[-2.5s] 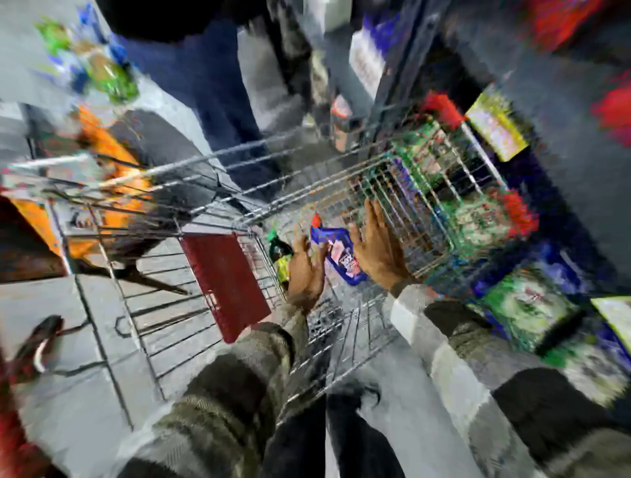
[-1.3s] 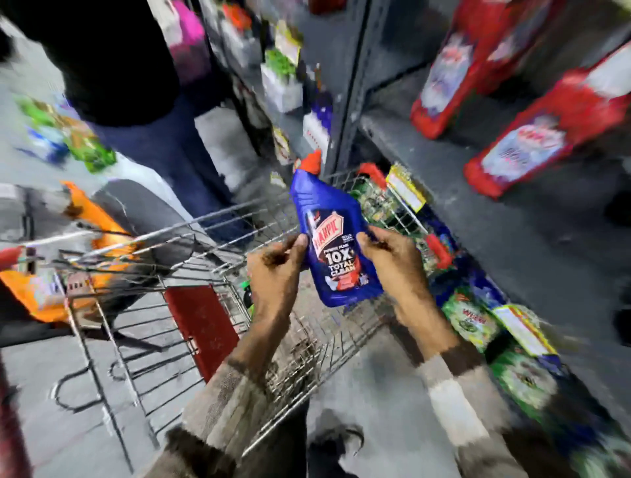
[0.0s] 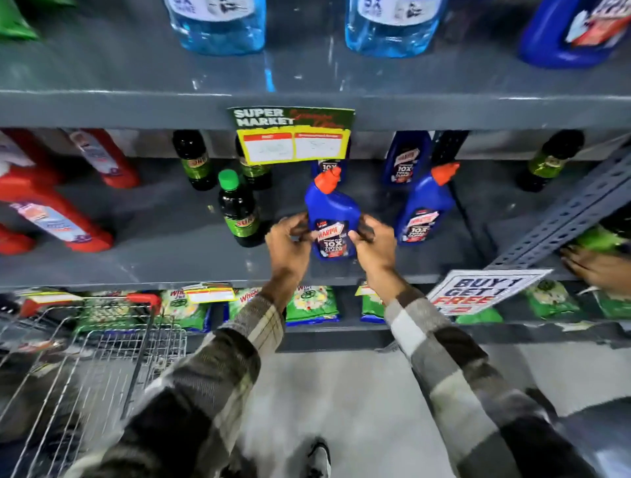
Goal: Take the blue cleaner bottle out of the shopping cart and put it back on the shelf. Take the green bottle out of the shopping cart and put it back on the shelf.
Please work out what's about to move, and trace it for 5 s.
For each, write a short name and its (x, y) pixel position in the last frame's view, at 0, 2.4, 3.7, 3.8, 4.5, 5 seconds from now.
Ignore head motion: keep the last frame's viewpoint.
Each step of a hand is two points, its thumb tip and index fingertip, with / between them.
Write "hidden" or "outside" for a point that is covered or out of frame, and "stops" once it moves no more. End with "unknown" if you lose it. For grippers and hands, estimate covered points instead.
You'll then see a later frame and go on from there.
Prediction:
blue Harpic cleaner bottle: (332, 222) hidden (375, 224) stops
dark bottle with green cap and label: hidden outside (79, 273) (111, 242) (174, 215) (175, 215)
left hand: (313, 239)/(312, 217) outside (93, 307)/(73, 278) (122, 281)/(115, 251) (169, 247)/(171, 211) (183, 250)/(162, 223)
right hand: (352, 237)/(353, 219) outside (101, 302)/(106, 262) (121, 286)/(134, 243) (173, 247)/(191, 206) (190, 256)/(199, 238)

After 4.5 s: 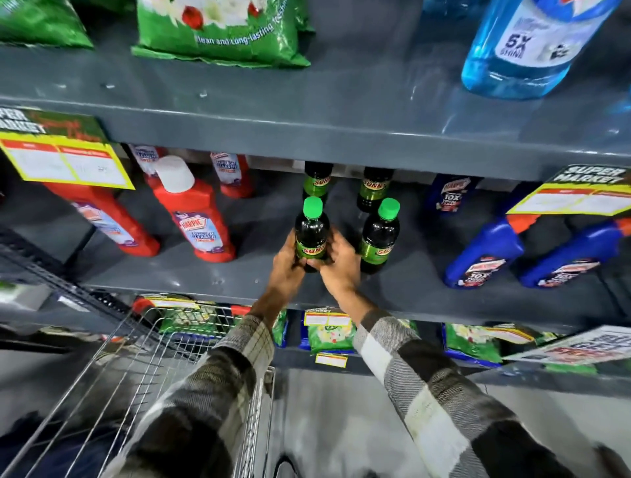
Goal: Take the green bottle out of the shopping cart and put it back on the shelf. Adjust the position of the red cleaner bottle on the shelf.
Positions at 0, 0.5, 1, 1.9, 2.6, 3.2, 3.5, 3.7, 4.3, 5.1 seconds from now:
red Harpic bottle with white cap: (104, 219) (104, 219) (104, 219) (104, 219) (103, 203) (112, 201) (111, 205) (109, 203) (110, 202) (118, 222)
red Harpic bottle with white cap: (195, 215) (195, 215) (195, 215) (195, 215) (211, 211) (210, 208) (202, 208) (202, 208) (208, 205) (196, 219)
left hand: (300, 267)/(302, 230) (315, 272)/(289, 241) (326, 266)/(303, 254) (316, 269)/(288, 249) (162, 247)/(112, 247) (157, 245)/(114, 245) (156, 245)/(115, 247) (155, 245)/(113, 245) (156, 245)/(112, 243) (218, 282)/(184, 270)
right hand: (306, 268)/(323, 227) (323, 279)/(332, 261) (349, 269)/(389, 249) (352, 281)/(400, 267) (203, 265)/(231, 241) (205, 254)/(234, 235) (209, 255)/(228, 242) (212, 252)/(227, 236) (228, 252)/(233, 231) (245, 282)/(255, 254)

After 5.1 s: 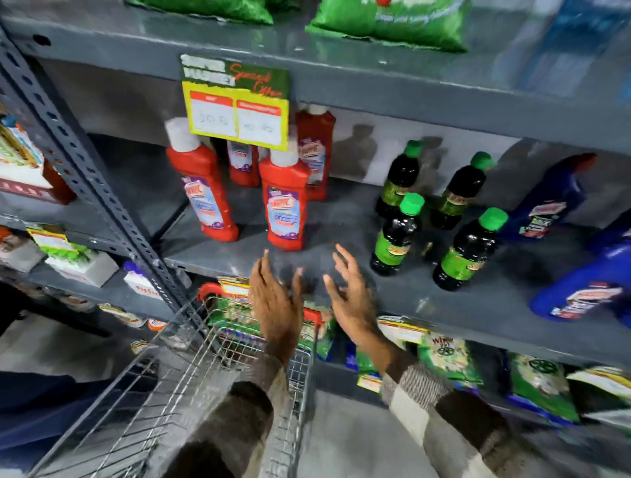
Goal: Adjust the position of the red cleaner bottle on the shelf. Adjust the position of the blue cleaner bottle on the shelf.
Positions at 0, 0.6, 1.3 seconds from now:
blue Harpic cleaner bottle: (586, 289) (586, 289) (557, 277)
left hand: (299, 271)/(267, 255) (612, 343)/(572, 307) (608, 323)/(536, 306)
right hand: (327, 275)/(338, 249) outside outside

